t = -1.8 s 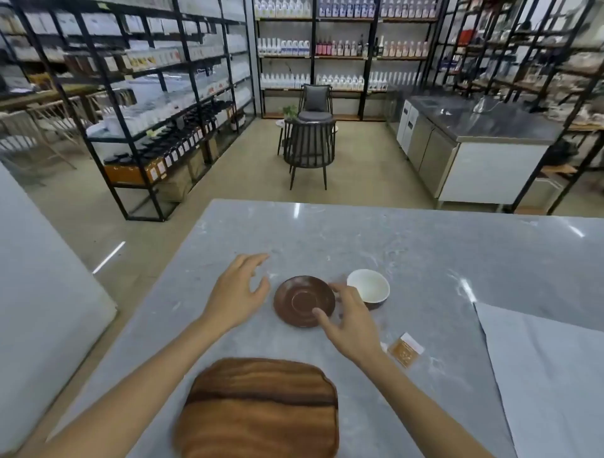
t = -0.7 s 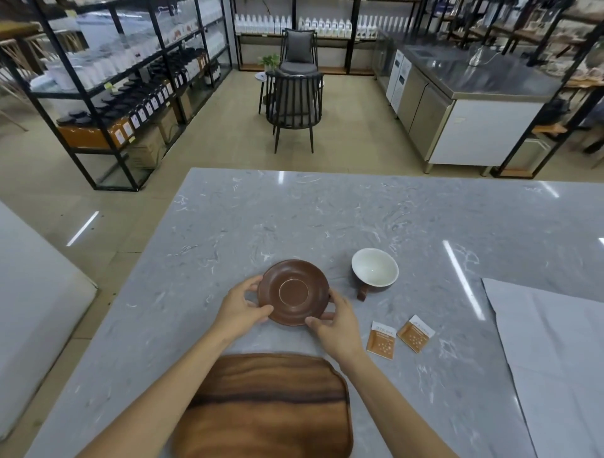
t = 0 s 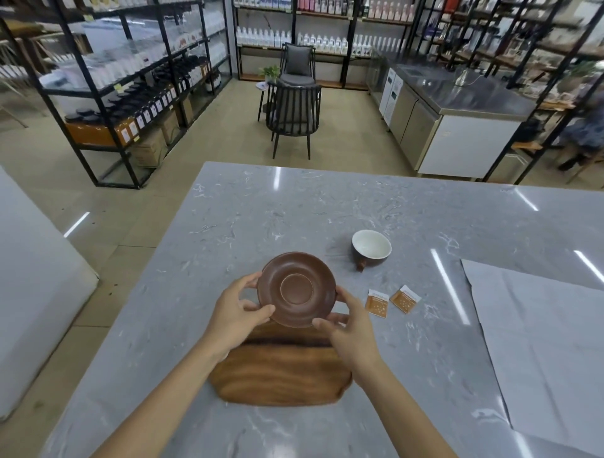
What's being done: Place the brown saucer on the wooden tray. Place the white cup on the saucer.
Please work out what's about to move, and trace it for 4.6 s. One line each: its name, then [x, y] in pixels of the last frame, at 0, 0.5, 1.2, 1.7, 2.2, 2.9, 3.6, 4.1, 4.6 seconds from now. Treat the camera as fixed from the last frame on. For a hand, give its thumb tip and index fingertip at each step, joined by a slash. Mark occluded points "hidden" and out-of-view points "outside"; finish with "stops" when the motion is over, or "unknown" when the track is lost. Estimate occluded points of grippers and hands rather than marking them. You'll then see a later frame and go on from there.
brown saucer: [296, 289] [290, 343] [292, 350] stops
left hand: [274, 309]/[262, 274] [264, 366]/[252, 324] [267, 375]/[252, 340] [272, 383]/[254, 348] [269, 380]/[252, 347] [305, 279]/[304, 268] [358, 245]/[360, 232] [359, 246]/[361, 231] [352, 249]/[357, 230]
right hand: [314, 321]/[330, 284] [314, 379]/[328, 338] [312, 386]/[328, 354] [317, 385]/[330, 352] [315, 385]/[331, 350] [372, 297]/[368, 294] [367, 260]/[357, 267] [361, 264]/[351, 265] [357, 268]/[344, 273]

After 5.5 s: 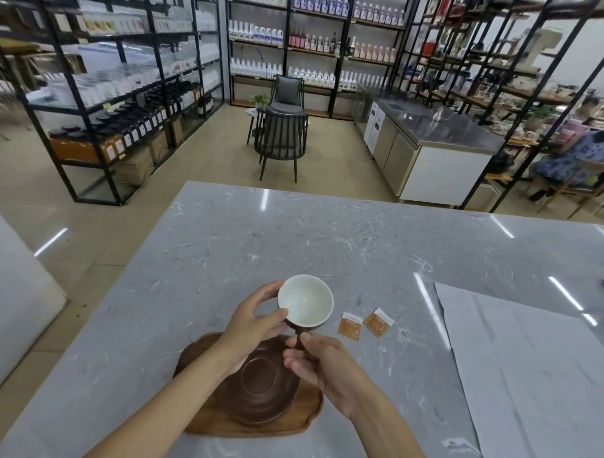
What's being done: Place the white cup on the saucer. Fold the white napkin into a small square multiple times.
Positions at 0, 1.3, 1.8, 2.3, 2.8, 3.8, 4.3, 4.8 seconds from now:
white cup with brown exterior: [305, 302] [259, 366] [259, 366] [259, 365] [258, 366] [264, 370] stops
left hand: [289, 308]/[287, 282] [237, 380]/[233, 344] [245, 383]/[235, 343] [242, 382]/[235, 344] [240, 383]/[235, 345] [268, 365]/[277, 339] [421, 432]/[433, 417] outside/[520, 438]
right hand: [301, 334]/[285, 345] [262, 401]/[245, 421] [273, 384]/[283, 347] [272, 383]/[284, 347] [272, 383]/[281, 347] [341, 389]/[336, 364] [501, 450]/[482, 425] outside

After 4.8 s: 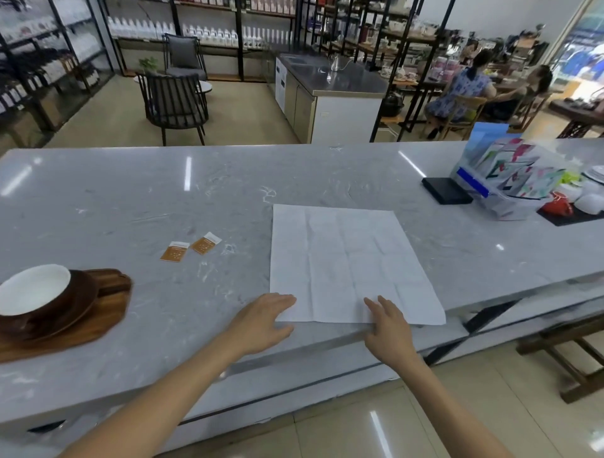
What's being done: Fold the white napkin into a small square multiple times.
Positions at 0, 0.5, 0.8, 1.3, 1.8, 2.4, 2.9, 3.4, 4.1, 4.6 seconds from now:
white napkin: [344, 258] [332, 270] [330, 264] [334, 243] [325, 254] [324, 264] [321, 249] [328, 207] [333, 185] [326, 180]
left hand: [292, 326]/[293, 297] [294, 348]/[289, 336] [283, 328]/[286, 330] [259, 218]/[266, 217] [264, 208]/[266, 210] [262, 222]/[261, 216] [262, 207]/[264, 203] [270, 176]/[273, 172] [269, 158]/[270, 152] [267, 177]/[269, 172]
right hand: [374, 335]/[369, 300] [437, 321]/[429, 312] [444, 281]/[442, 274] [436, 201]/[438, 195] [390, 204]/[391, 203] [381, 218]/[384, 216] [389, 205]/[390, 208] [400, 172]/[397, 169] [402, 142]/[397, 139] [396, 160]/[391, 161]

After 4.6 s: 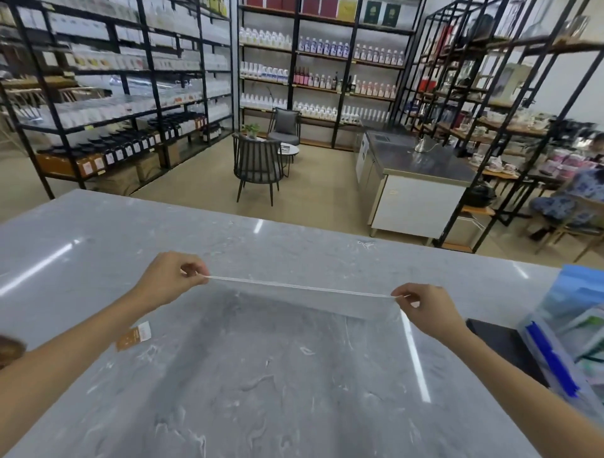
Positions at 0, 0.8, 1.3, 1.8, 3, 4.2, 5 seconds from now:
white napkin: [300, 297] [289, 398] [289, 398] [289, 398] [296, 396] [294, 240] [270, 386]
left hand: [204, 284]/[204, 281] [192, 419]/[178, 440] [247, 371]/[241, 344] [222, 360]/[216, 334] [367, 342]/[359, 339] [246, 203]/[252, 199] [210, 409]/[212, 405]
right hand: [400, 300]/[393, 298] outside/[389, 456] [292, 385]/[293, 355] [372, 381]/[383, 358] [398, 421]/[401, 435] [361, 220]/[358, 218] [353, 420]/[341, 411]

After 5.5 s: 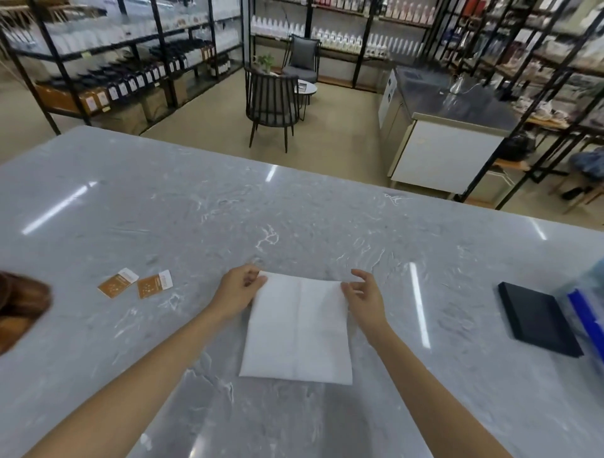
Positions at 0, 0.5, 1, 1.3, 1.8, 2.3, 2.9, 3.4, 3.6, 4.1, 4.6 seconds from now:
white napkin: [298, 327] [298, 331] [298, 329] [299, 326] [299, 326] [299, 326] [298, 336] [298, 333] [299, 331] [339, 272] [305, 347]
left hand: [264, 280]/[264, 281] [267, 279]/[265, 277] [262, 277]/[257, 274] [294, 320]/[296, 310] [281, 348]/[265, 314] [286, 299]/[281, 273] [326, 294]/[350, 297] [325, 290]/[340, 291] [325, 288]/[331, 292] [307, 233]/[311, 233] [247, 374]/[257, 367]
right hand: [346, 284]/[351, 273] [346, 289]/[354, 282] [350, 289]/[351, 286] [298, 326]/[301, 303] [332, 348]/[345, 318] [334, 357]/[339, 326] [335, 376]/[353, 370] [339, 379]/[351, 373] [343, 372]/[348, 360] [391, 280]/[391, 279] [360, 403]/[353, 392]

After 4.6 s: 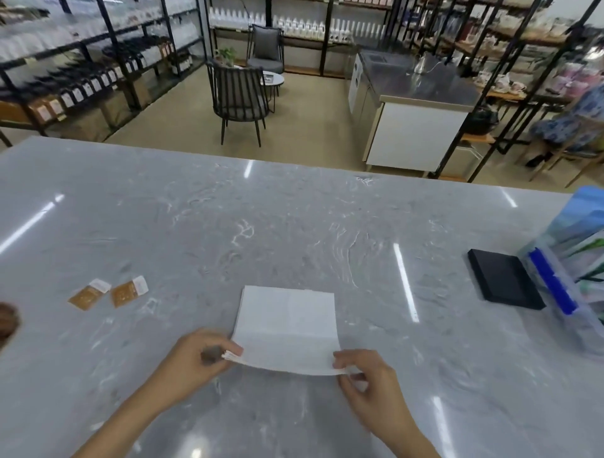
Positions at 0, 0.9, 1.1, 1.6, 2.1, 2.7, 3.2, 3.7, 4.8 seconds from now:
white napkin: [287, 331] [280, 332] [280, 332] [281, 332] [278, 333] [262, 327] [260, 328] [257, 324] [256, 314]
left hand: [231, 365]/[239, 357] [243, 307]/[239, 310] [239, 309]/[232, 303] [267, 320]/[262, 291] [265, 305]/[279, 283] [266, 376]/[271, 346] [246, 393]/[255, 377] [247, 346]/[260, 338] [234, 320]/[230, 321]
right hand: [343, 378]/[335, 367] [328, 321]/[335, 312] [329, 321]/[336, 310] [302, 328]/[313, 301] [313, 341]/[320, 317] [301, 369]/[297, 344] [288, 388]/[285, 354] [281, 357]/[275, 333] [283, 310]/[280, 323]

